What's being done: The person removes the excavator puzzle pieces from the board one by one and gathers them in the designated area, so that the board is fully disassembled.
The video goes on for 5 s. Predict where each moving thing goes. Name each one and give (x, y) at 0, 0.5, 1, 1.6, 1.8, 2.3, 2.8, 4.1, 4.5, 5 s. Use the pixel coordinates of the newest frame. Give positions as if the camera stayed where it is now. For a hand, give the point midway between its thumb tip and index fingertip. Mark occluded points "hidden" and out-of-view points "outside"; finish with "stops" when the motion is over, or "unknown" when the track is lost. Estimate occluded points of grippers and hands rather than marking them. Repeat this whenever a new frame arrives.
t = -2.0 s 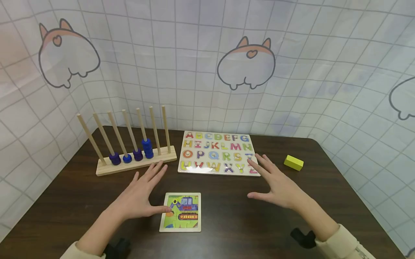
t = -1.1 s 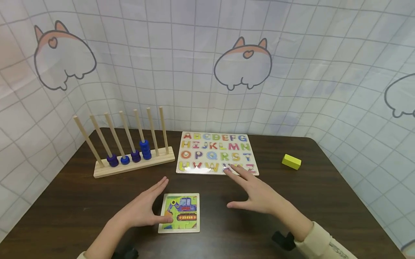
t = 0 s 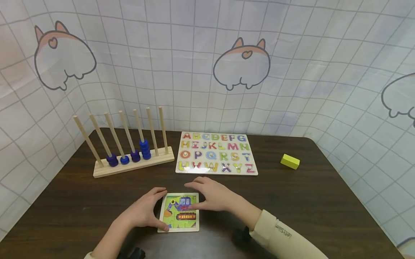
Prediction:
green corner puzzle piece with excavator arm joint: (172, 201) (172, 201) (175, 198) (175, 198) (175, 198) (175, 197) (176, 198) (200, 191) (211, 190) (218, 191)
right hand: (187, 194) (178, 196) (173, 197) (175, 198) (175, 197) (175, 197) (175, 195) (200, 189) (211, 188) (218, 189)

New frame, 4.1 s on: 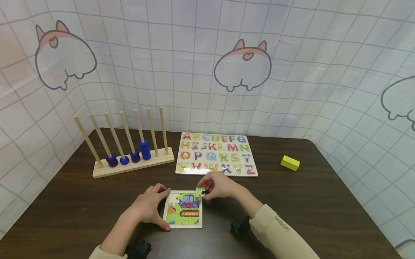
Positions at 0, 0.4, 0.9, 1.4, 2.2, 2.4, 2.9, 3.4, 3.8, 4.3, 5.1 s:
green corner puzzle piece with excavator arm joint: (200, 192) (211, 191) (218, 192) stops
right hand: (201, 190) (211, 189) (218, 190) (219, 191) (216, 189) (213, 188) (202, 191) (191, 193) (184, 195) (182, 197) (182, 198)

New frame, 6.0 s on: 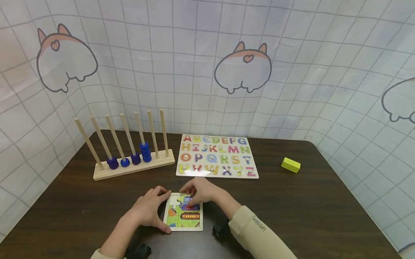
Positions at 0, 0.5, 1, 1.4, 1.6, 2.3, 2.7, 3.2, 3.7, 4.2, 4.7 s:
puzzle piece with blue excavator cab window: (185, 199) (186, 198) (198, 194) (214, 192) (217, 192) (234, 193) (238, 195) stops
right hand: (184, 196) (186, 195) (200, 192) (214, 190) (217, 190) (234, 192) (238, 192) (237, 193) (237, 193) (237, 193) (232, 191)

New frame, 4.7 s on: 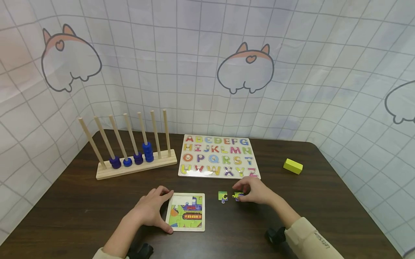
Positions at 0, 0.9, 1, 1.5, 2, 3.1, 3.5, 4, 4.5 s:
right hand: (234, 191) (211, 193) (208, 193) (200, 196) (197, 198) stops

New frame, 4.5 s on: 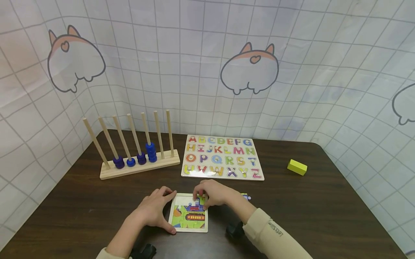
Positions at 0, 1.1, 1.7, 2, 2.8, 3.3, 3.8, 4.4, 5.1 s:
green and blue corner puzzle piece with cab rear: (202, 200) (206, 200) (221, 197) (230, 196) (254, 195) (261, 196) (260, 197) (260, 198) hidden
right hand: (198, 201) (205, 198) (219, 195) (228, 193) (252, 192) (258, 194) (257, 194) (256, 192) (238, 193)

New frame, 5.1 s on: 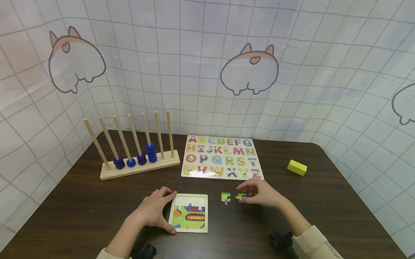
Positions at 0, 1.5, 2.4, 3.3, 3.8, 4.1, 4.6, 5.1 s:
right hand: (238, 193) (186, 202) (181, 208) stops

